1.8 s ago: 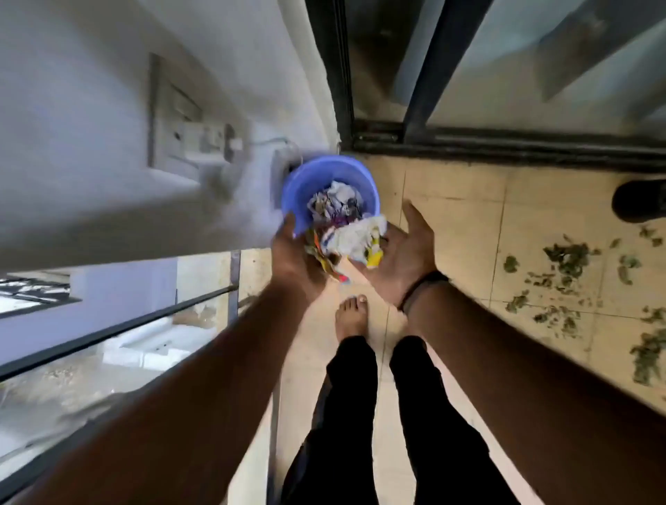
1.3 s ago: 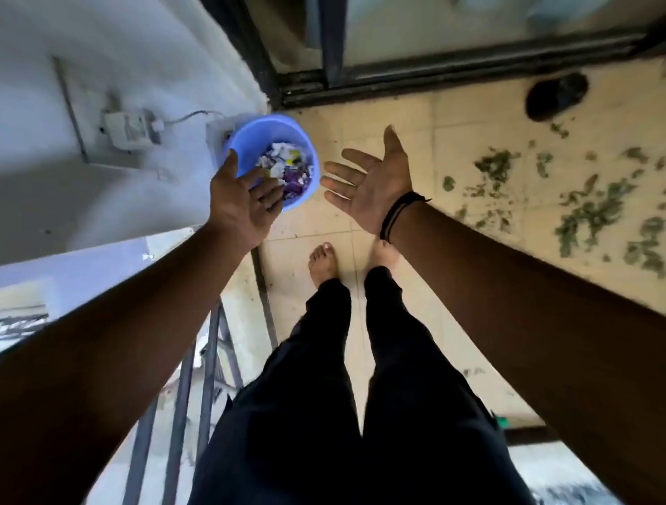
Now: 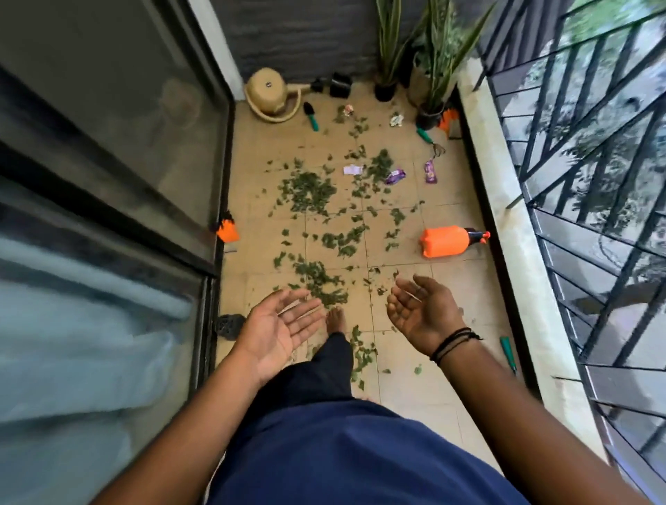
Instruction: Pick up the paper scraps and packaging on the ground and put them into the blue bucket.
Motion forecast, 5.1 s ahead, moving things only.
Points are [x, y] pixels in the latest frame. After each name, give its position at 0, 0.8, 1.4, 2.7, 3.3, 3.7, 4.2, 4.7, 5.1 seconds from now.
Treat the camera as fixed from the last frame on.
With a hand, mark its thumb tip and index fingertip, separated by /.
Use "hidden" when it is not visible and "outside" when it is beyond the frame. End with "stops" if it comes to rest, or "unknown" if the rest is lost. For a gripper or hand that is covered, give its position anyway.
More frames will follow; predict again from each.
white paper slip: [353, 170] [353, 170] [353, 170] [353, 170] [356, 169] [357, 171] [348, 62] outside outside
crumpled dark purple wrapper: [395, 176] [395, 176] hidden [396, 172] [387, 159] [374, 150] [361, 19] outside outside
left hand: [290, 293]/[308, 296] [337, 80]/[348, 96] [333, 29]/[342, 42] [377, 183]/[376, 186] [355, 172]/[355, 167] [353, 169]/[351, 166] [347, 52]/[342, 64] outside outside
right hand: [411, 278]/[397, 285] [451, 91]/[439, 93] [405, 18]/[401, 19] [393, 177]/[399, 185] [389, 164]/[393, 164] [379, 156]/[379, 154] [367, 39]/[356, 24] outside outside

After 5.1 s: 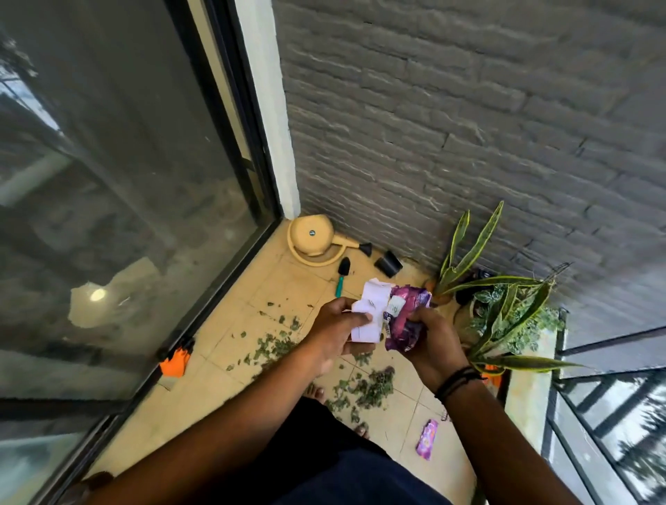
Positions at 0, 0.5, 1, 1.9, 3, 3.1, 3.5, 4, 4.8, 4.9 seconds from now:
white paper slip: [370, 310] [381, 310] [404, 268] [380, 294] [389, 298] [390, 298] [427, 317] [419, 412] outside outside
crumpled dark purple wrapper: [407, 317] [439, 315] [531, 311] [393, 343] [407, 344] [401, 342] [429, 354] [376, 460] outside outside
crumpled orange and white wrapper: [383, 294] [383, 294] [383, 294] [383, 294] [393, 306] [394, 308] [430, 336] [402, 447] outside outside
left hand: [370, 318]/[368, 313] [378, 319]/[376, 313] [405, 273]/[419, 266] [378, 298]/[373, 296] unknown
right hand: [408, 317]/[397, 302] [444, 324]/[431, 303] [529, 301]/[511, 295] [383, 333]/[386, 333] [405, 337]/[404, 336] [402, 333]/[402, 334] [441, 340]/[442, 338] [394, 470]/[399, 479] outside outside

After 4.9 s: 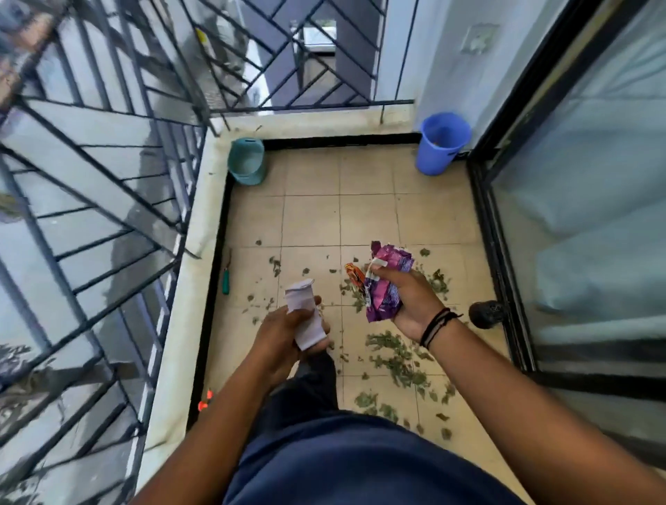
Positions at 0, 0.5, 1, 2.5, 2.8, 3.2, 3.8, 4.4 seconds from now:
white paper slip: [305, 313] [354, 140] [424, 63] [445, 116] [445, 116] [445, 116] hidden hidden
crumpled dark purple wrapper: [386, 280] [420, 190] [461, 128] [450, 154] [446, 148] [432, 147] stops
crumpled orange and white wrapper: [356, 276] [396, 162] [449, 94] [444, 137] [446, 139] [449, 141] [449, 141] hidden
left hand: [310, 312]/[319, 306] [359, 138]/[360, 138] [421, 63]/[421, 74] [435, 120]/[434, 122] [437, 122]/[435, 125] [437, 122]/[435, 124] [462, 84]/[465, 87] [516, 92]/[518, 91]
right hand: [372, 273]/[367, 267] [410, 150]/[408, 153] [467, 81]/[462, 85] [456, 125]/[455, 129] [455, 122]/[454, 126] [456, 132]/[452, 133] [490, 107]/[485, 105] [522, 134]/[521, 133]

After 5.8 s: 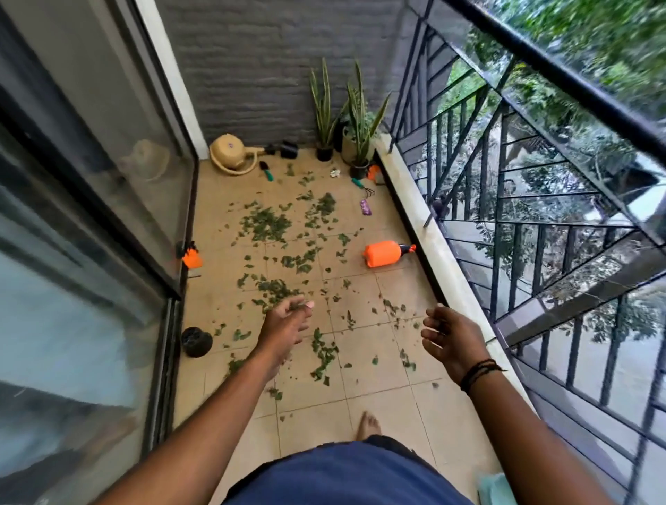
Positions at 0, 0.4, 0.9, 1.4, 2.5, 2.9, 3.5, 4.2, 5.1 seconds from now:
left hand: [311, 304]/[307, 297] [359, 284]/[350, 279] [366, 287]/[356, 282] [355, 258]/[348, 257] [347, 148]/[348, 151] [339, 122]/[339, 123] [334, 115]/[334, 118] [346, 176]/[343, 177] [313, 198]/[313, 201]
right hand: [434, 311]/[426, 315] [490, 293]/[483, 297] [484, 291]/[479, 295] [455, 252]/[450, 256] [414, 149]/[410, 152] [399, 130]/[394, 132] [374, 116]/[371, 116] [352, 175]/[352, 177] [359, 204]/[365, 208]

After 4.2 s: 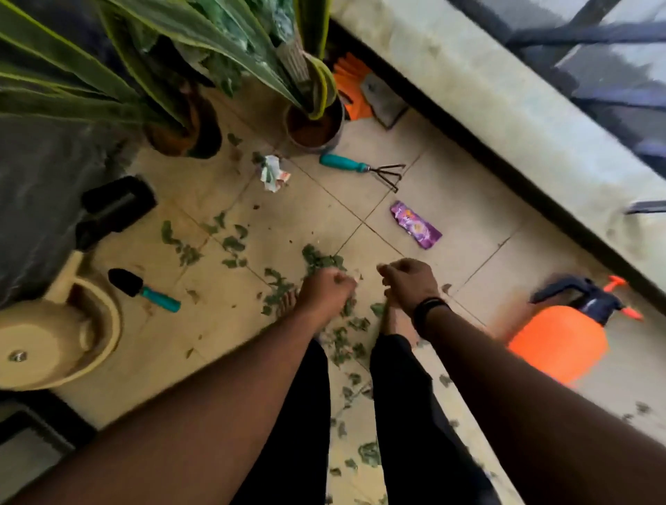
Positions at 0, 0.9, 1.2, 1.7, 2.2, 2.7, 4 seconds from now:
crumpled white and green paper: [274, 173] [276, 179] [309, 227] [321, 247] hidden hidden hidden
flat pink-purple packet: [415, 225] [396, 220] [387, 247] [382, 265] hidden hidden hidden
left hand: [357, 277]/[353, 288] [283, 275]/[287, 275] [286, 281]/[288, 280] [306, 257]/[317, 229] unknown
right hand: [375, 266]/[381, 277] [391, 224]/[410, 224] [388, 241]/[393, 238] [385, 259]/[383, 256] unknown

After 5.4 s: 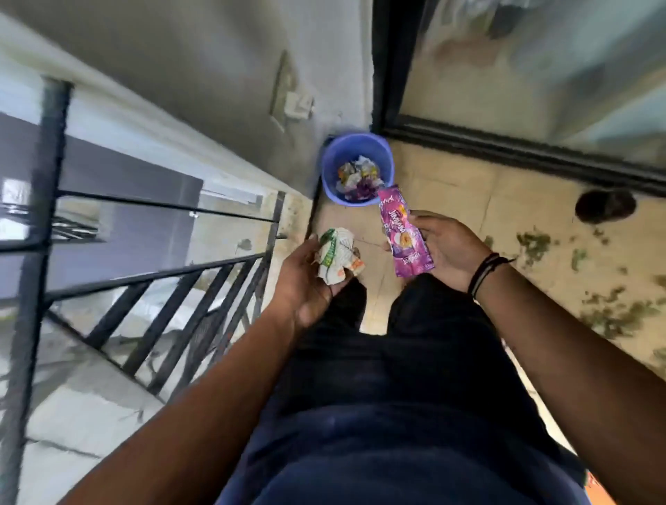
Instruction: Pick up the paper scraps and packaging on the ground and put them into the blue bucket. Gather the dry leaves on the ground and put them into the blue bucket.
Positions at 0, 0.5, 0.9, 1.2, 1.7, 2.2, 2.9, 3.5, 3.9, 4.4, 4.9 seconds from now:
crumpled white and green paper: [338, 255] [342, 189] [345, 177] [348, 173] hidden hidden hidden hidden hidden hidden hidden
flat pink-purple packet: [404, 232] [384, 189] [373, 178] [360, 162] [360, 162] hidden hidden hidden hidden hidden hidden
bunch of dry green leaves: [534, 250] [534, 250] [534, 250] [534, 250] [534, 250] [534, 250] [534, 250] [534, 250] [531, 266] [535, 273] [535, 271]
left hand: [320, 239]/[344, 244] [339, 179]/[347, 180] [340, 171]/[344, 173] [334, 175]/[337, 182] [421, 178]/[431, 189] outside [588, 341]/[573, 330] [474, 266]/[492, 240] [506, 268]/[533, 246] [521, 289]/[533, 272] [510, 284]/[524, 268]
right hand: [407, 223]/[391, 221] [381, 200]/[377, 199] [374, 183]/[374, 182] [377, 182]/[376, 185] [568, 199]/[551, 199] outside [637, 440]/[630, 422] [437, 269]/[453, 263] [496, 283]/[514, 289] [500, 288]/[516, 295] [500, 290]/[516, 298]

